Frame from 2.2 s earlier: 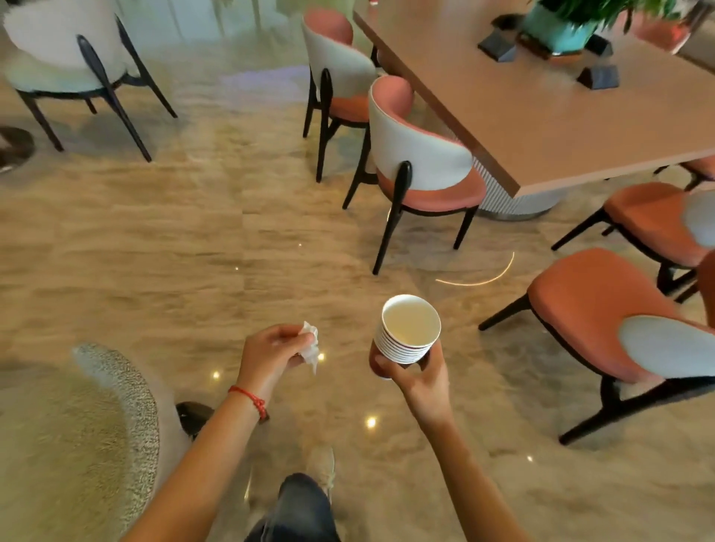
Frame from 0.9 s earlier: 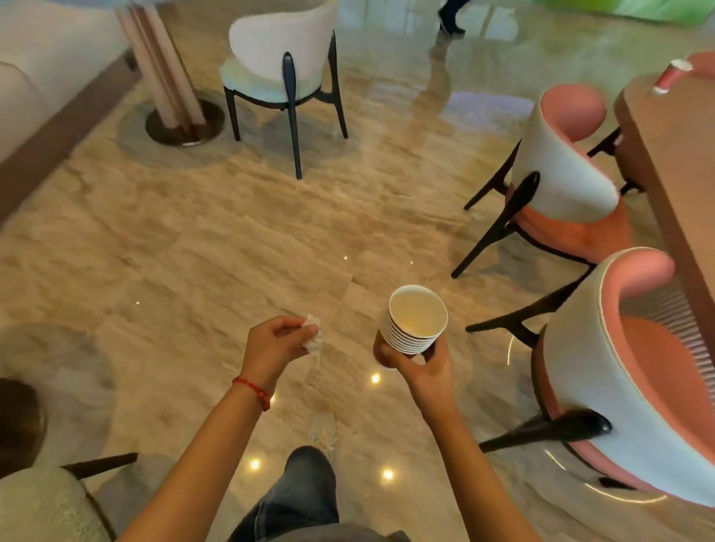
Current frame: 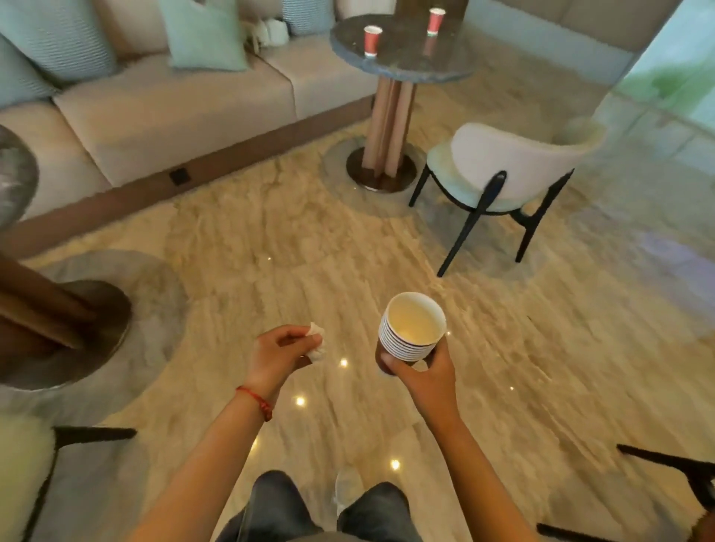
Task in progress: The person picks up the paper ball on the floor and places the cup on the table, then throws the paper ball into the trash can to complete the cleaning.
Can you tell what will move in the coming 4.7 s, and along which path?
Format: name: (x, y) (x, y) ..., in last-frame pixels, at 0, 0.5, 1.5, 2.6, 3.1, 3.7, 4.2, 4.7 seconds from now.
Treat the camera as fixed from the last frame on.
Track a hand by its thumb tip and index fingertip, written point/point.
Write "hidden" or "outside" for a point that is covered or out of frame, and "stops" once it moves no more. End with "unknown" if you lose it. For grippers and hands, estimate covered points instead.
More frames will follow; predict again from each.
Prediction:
crumpled white paper ball: (316, 342) (216, 293) (126, 149) outside outside outside outside outside
stack of paper cups: (410, 332) (288, 258) (177, 120) (19, 47) outside outside outside outside
left hand: (318, 338)/(316, 333) (216, 288)/(211, 285) (123, 142)/(121, 143) outside outside outside outside outside
right hand: (381, 358)/(413, 323) (275, 288)/(287, 257) (168, 136)/(177, 121) (19, 59)/(17, 50) outside outside outside outside

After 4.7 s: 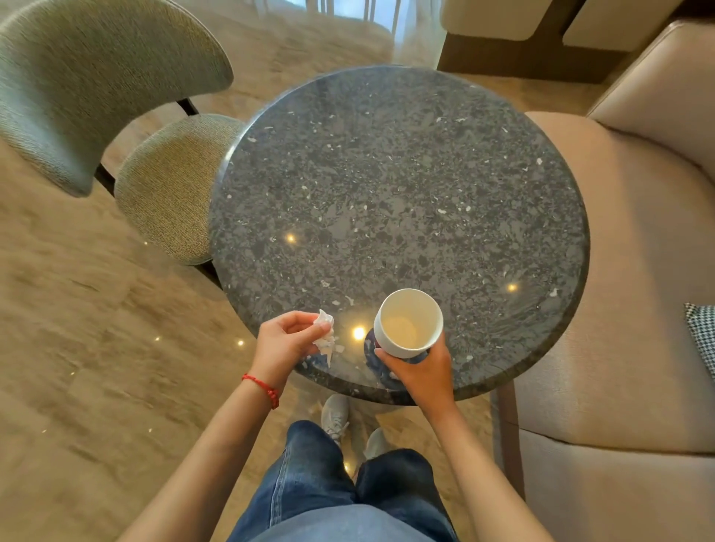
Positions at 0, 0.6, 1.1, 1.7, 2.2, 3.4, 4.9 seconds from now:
crumpled white paper ball: (325, 335) (274, 399) outside outside outside hidden hidden
stack of paper cups: (408, 323) (341, 328) outside outside hidden hidden hidden
left hand: (328, 322)/(326, 317) (267, 386)/(262, 383) outside outside unknown
right hand: (374, 354)/(410, 316) (333, 379)/(338, 319) outside outside unknown

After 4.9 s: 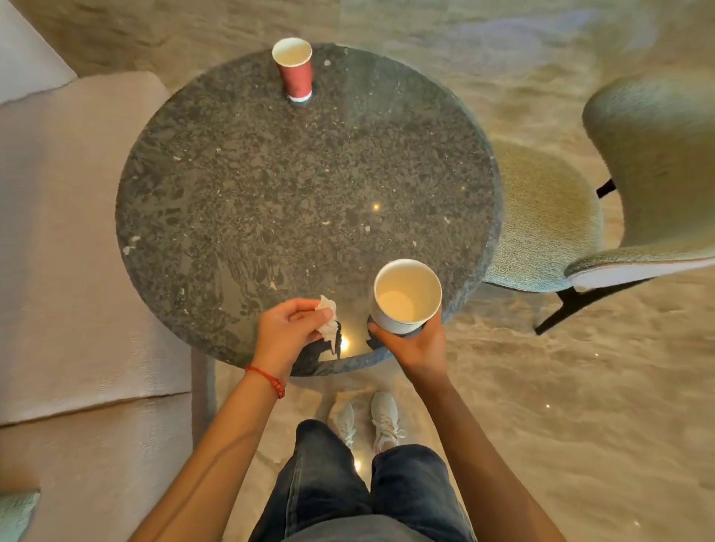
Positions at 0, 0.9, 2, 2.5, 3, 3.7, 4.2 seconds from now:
crumpled white paper ball: (327, 321) outside outside outside outside outside outside
stack of paper cups: (406, 297) outside outside outside outside outside outside
left hand: (328, 310)/(324, 303) outside outside outside outside outside outside
right hand: (368, 327)/(406, 286) outside outside outside outside outside outside

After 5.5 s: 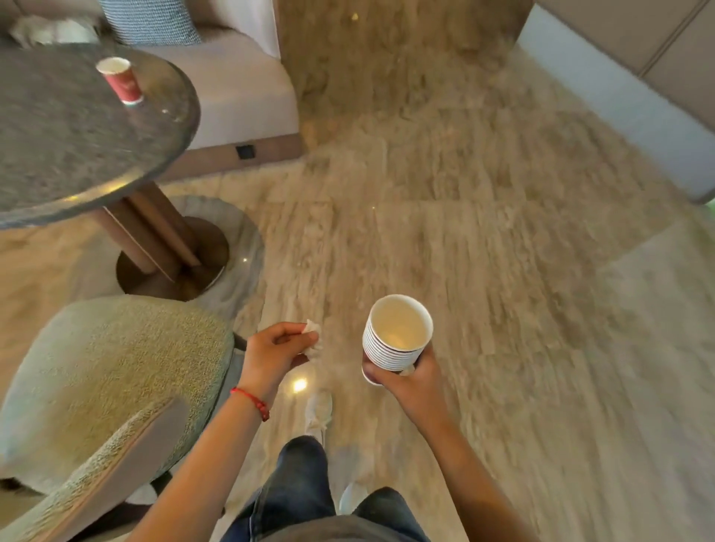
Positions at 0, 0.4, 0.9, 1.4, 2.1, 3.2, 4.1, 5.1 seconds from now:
crumpled white paper ball: (312, 339) (287, 213) (273, 120) (258, 58) (207, 4) (116, 33) (110, 56) (131, 61)
stack of paper cups: (397, 335) (352, 207) (328, 112) (299, 39) outside (100, 2) (84, 31) (82, 41)
left hand: (317, 335)/(311, 328) (290, 209)/(287, 206) (274, 118)/(272, 115) (258, 54)/(256, 53) (204, 0)/outside (105, 27)/(103, 31) (99, 53)/(97, 55) (120, 61)/(118, 63)
right hand: (364, 369)/(396, 331) (326, 230)/(352, 205) (308, 130)/(328, 113) (287, 55)/(298, 40) (234, 2)/outside (121, 17)/(94, 7) (102, 37)/(78, 38) (118, 49)/(75, 46)

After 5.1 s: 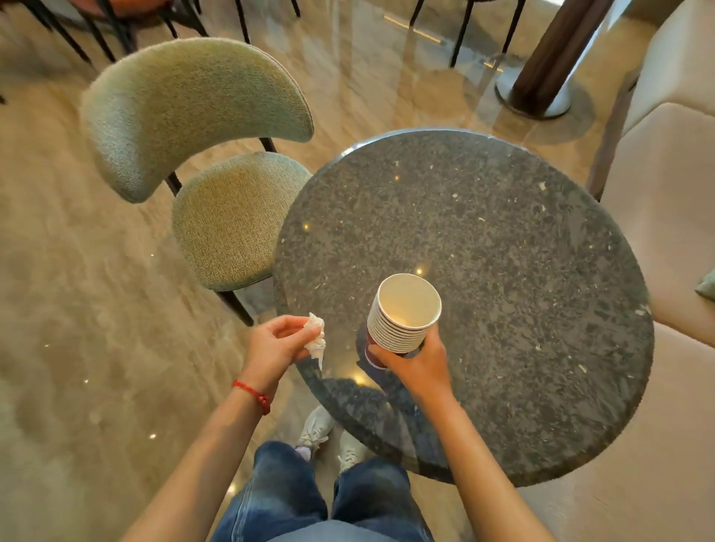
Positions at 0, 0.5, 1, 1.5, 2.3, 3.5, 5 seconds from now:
crumpled white paper ball: (316, 339) (103, 377) outside outside outside outside outside
stack of paper cups: (403, 315) (185, 302) outside outside outside outside outside
left hand: (320, 326)/(318, 321) (97, 364)/(93, 365) outside outside outside outside outside
right hand: (368, 349)/(406, 305) (174, 360)/(182, 296) outside outside outside outside outside

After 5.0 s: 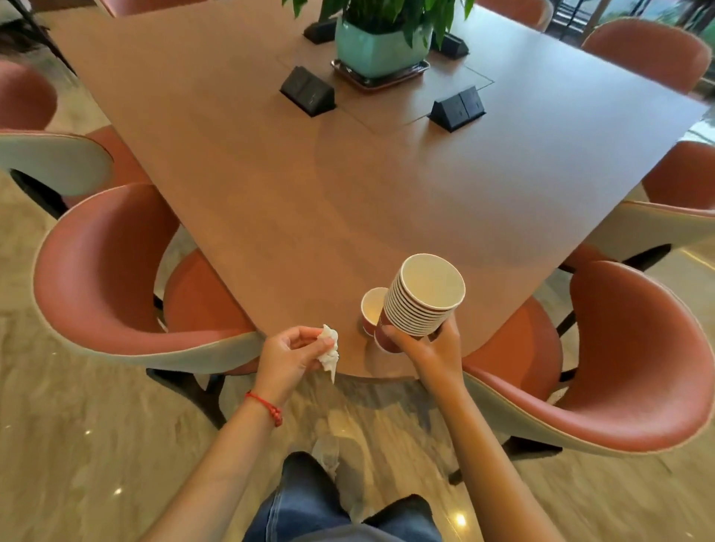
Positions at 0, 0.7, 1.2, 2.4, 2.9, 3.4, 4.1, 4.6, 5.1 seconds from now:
crumpled white paper ball: (328, 351) (320, 320) (321, 327) outside outside outside outside outside outside
stack of paper cups: (421, 300) (395, 286) (393, 308) (23, 381) outside outside outside outside outside
left hand: (332, 339)/(328, 336) (323, 311)/(321, 306) (324, 317)/(320, 311) outside outside outside outside outside outside
right hand: (384, 329)/(420, 292) (365, 310)/(400, 278) (364, 329)/(392, 308) (12, 450)/(10, 395) outside outside outside outside outside

